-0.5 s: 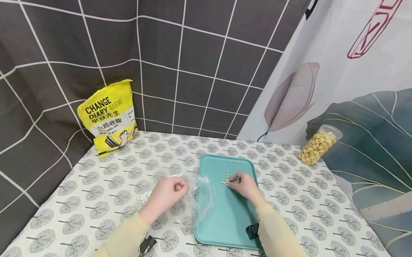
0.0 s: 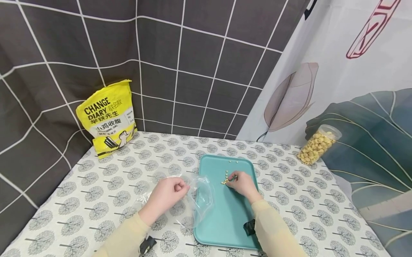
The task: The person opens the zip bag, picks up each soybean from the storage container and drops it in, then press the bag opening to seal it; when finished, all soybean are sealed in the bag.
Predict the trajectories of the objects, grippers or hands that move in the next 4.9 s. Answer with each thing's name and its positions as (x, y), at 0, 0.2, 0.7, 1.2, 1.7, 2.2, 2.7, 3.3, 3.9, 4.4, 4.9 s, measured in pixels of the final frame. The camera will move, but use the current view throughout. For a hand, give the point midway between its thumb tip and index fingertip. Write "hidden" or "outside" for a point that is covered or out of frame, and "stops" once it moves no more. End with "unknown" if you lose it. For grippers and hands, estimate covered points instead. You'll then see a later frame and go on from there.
soybean: (225, 183) (226, 183) (227, 183) (228, 185) (221, 191) (209, 199) hidden hidden hidden hidden hidden
right hand: (231, 183) (230, 184) (232, 185) (233, 185) (224, 192) (212, 201) (213, 198) (228, 188) (230, 182) (230, 184) (231, 185)

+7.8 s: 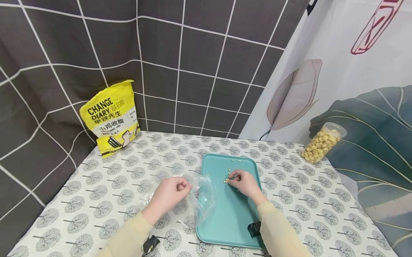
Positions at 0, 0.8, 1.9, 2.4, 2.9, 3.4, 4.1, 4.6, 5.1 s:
soybean: (228, 181) (228, 181) (225, 188) (211, 199) (212, 197) hidden hidden hidden hidden
right hand: (232, 182) (231, 183) (227, 189) (214, 201) (215, 199) (223, 192) (232, 185) stops

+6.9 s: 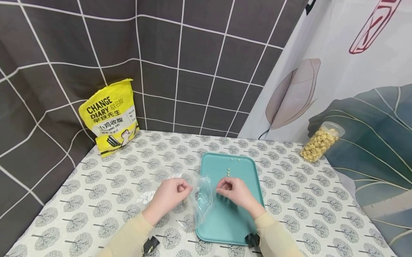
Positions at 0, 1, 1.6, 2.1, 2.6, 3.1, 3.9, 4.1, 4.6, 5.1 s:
soybean: (225, 179) (225, 179) (224, 180) (227, 183) (217, 189) (206, 196) hidden hidden hidden hidden
right hand: (220, 191) (227, 181) (227, 183) (230, 184) (219, 191) (209, 199) (218, 191) (221, 188) (228, 183) (226, 182)

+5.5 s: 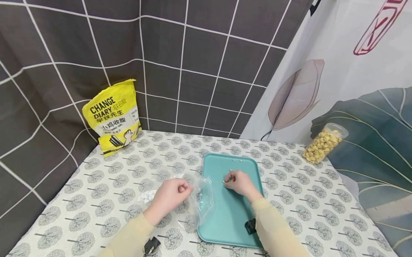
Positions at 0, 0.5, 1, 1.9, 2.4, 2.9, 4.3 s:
soybean: (225, 183) (226, 184) (228, 185) (213, 195) (212, 196) hidden hidden
right hand: (228, 184) (230, 186) (232, 186) (216, 198) (214, 198) (227, 189) (225, 184)

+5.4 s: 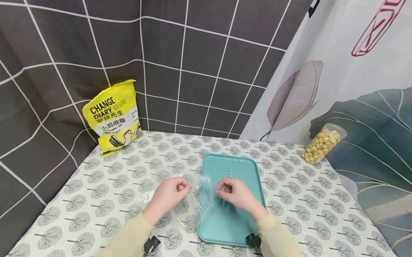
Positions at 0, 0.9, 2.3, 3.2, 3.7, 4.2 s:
soybean: (230, 176) (230, 176) (230, 176) (230, 176) (225, 182) (214, 192)
right hand: (219, 194) (221, 193) (234, 177) (234, 178) (228, 183) (217, 195)

